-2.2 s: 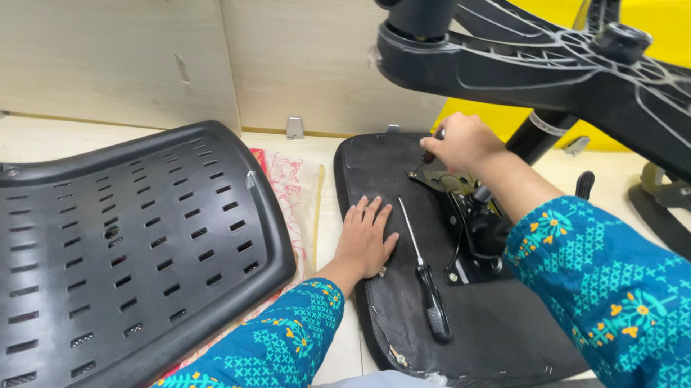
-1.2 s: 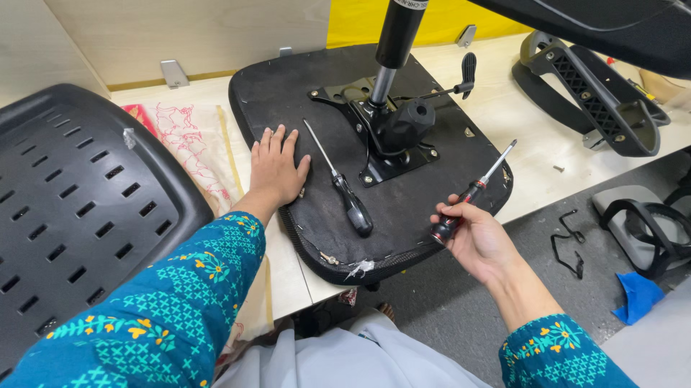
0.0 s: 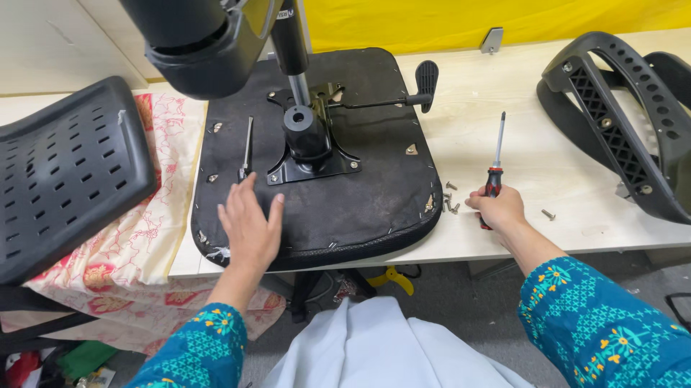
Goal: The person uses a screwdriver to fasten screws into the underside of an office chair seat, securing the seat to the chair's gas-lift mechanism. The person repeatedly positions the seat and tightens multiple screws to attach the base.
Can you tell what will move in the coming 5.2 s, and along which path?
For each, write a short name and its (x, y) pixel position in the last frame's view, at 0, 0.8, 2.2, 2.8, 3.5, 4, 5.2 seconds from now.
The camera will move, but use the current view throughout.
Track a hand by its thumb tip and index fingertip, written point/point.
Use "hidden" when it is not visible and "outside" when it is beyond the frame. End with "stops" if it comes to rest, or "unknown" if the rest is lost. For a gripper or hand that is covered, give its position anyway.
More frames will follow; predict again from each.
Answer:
red and black screwdriver: (494, 176) (420, 166) (453, 177) (348, 56) (337, 56) (335, 59) (346, 73)
office chair seat with gas lift and wheeled base: (313, 151) (297, 164) (299, 128) (297, 142) (294, 126) (291, 122) (288, 142)
small metal screw: (548, 214) hidden (474, 214) (335, 100) (317, 92) (319, 97) (323, 101)
left hand: (280, 199)/(250, 176) (302, 139)/(272, 128) (299, 135)/(277, 127) (312, 148)/(278, 125) (304, 138)/(273, 116) (303, 138)/(273, 115) (307, 143)/(275, 123)
right hand: (468, 201)/(478, 198) (426, 196)/(432, 196) (465, 209)/(475, 206) (338, 91)/(349, 88) (321, 87)/(330, 78) (321, 90)/(330, 83) (341, 85)/(352, 96)

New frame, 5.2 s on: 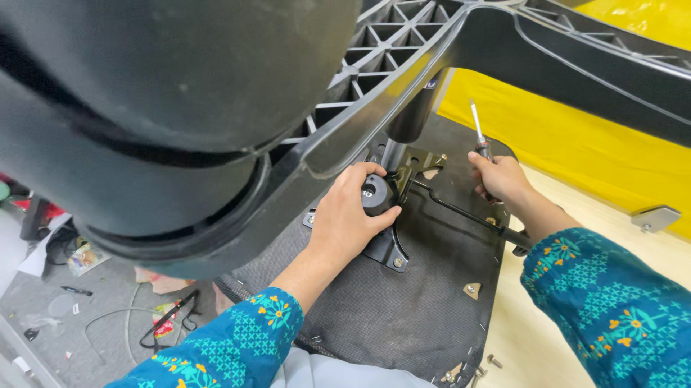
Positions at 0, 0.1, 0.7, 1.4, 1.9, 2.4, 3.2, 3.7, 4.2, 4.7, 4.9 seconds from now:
red and black screwdriver: (483, 149) (481, 152) (485, 131) (484, 132) (485, 132) (486, 133) (479, 132) (472, 129) (465, 127) (473, 126) (474, 126)
right hand: (469, 157)/(474, 173) (477, 159)/(482, 167) (499, 113)/(517, 104) (498, 116)/(515, 107) (498, 117)/(516, 107) (500, 117)/(518, 107) (492, 114)/(507, 108) (478, 105)/(488, 106) (471, 90)/(473, 105) (494, 99)/(497, 99) (502, 97)/(501, 101)

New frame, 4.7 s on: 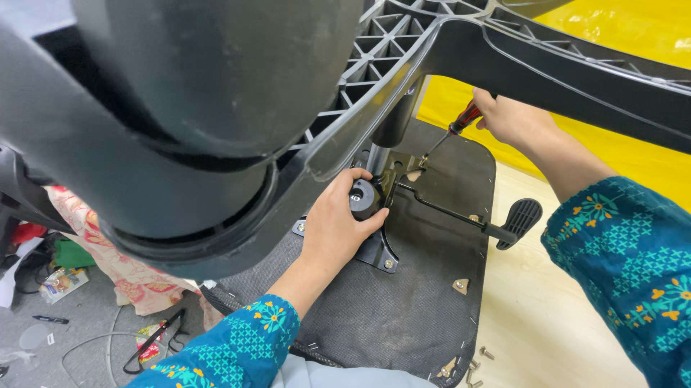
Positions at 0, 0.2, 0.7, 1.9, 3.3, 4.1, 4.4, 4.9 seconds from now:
office chair seat with gas lift and wheeled base: (362, 238) (361, 239) (361, 238) (363, 238) (359, 240) (357, 241) (355, 242) (349, 251)
left hand: (385, 211)/(365, 178) (385, 212)/(365, 179) (385, 211)/(365, 178) (387, 213)/(367, 177) (384, 214)/(364, 179) (383, 214)/(364, 179) (383, 217)/(364, 182) (382, 228)/(362, 188)
right hand: (476, 100)/(478, 100) (483, 98)/(483, 102) (485, 104)/(489, 103) (453, 118)/(452, 112) (470, 91)/(469, 109) (463, 88)/(473, 99) (464, 94)/(462, 90) (469, 102)/(470, 108)

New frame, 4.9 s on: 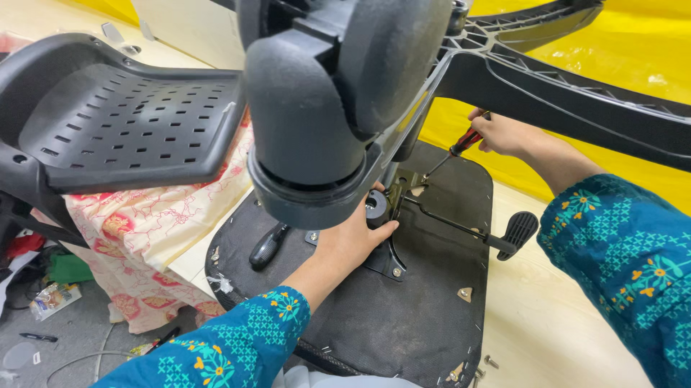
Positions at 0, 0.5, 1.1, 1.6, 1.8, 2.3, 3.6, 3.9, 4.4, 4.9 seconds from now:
red and black screwdriver: (458, 148) (454, 143) (448, 142) (455, 147) (449, 144) (453, 149) (449, 146) stops
right hand: (473, 118)/(473, 123) (458, 111)/(465, 116) (450, 119)/(451, 117) (461, 118)/(463, 121) (451, 119)/(456, 117) (461, 122)/(464, 124) (451, 123)/(456, 114) (451, 121)/(452, 116) stops

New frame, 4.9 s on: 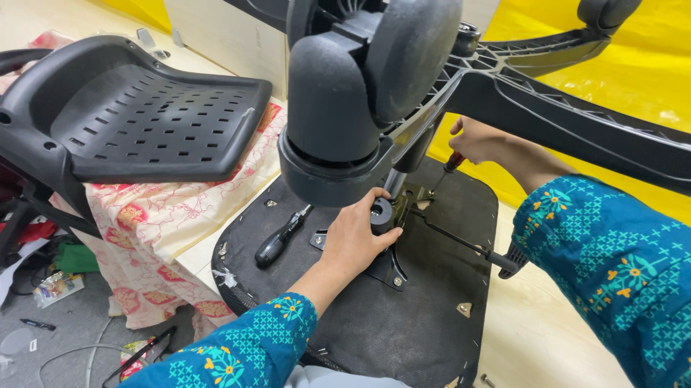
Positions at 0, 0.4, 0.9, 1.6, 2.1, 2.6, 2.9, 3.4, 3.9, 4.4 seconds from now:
right hand: (456, 143)/(456, 135) (452, 139)/(458, 140) (460, 134)/(466, 134) (457, 142)/(461, 134) (466, 142)/(475, 143) (458, 138)/(465, 134) (462, 136)/(461, 135) (456, 138)/(456, 134) (467, 139)/(466, 135) (463, 143)/(466, 132)

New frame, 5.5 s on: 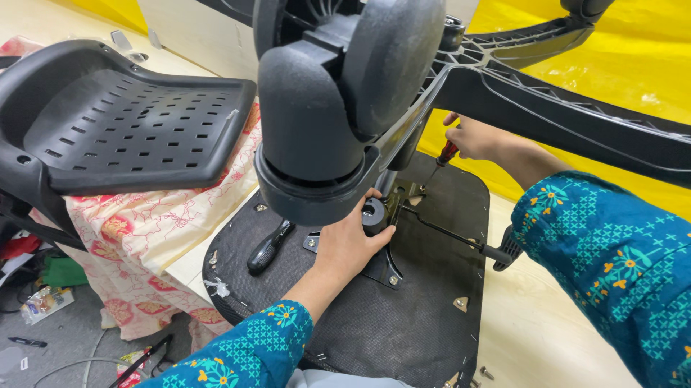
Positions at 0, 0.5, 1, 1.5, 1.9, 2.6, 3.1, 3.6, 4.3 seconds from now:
right hand: (450, 129)/(449, 123) (454, 134)/(454, 126) (452, 134)/(451, 128) (449, 132)/(451, 125) (453, 133)/(458, 129) (464, 142)/(466, 128) (447, 139)/(449, 123) (450, 136)/(455, 134) (457, 137)/(457, 136)

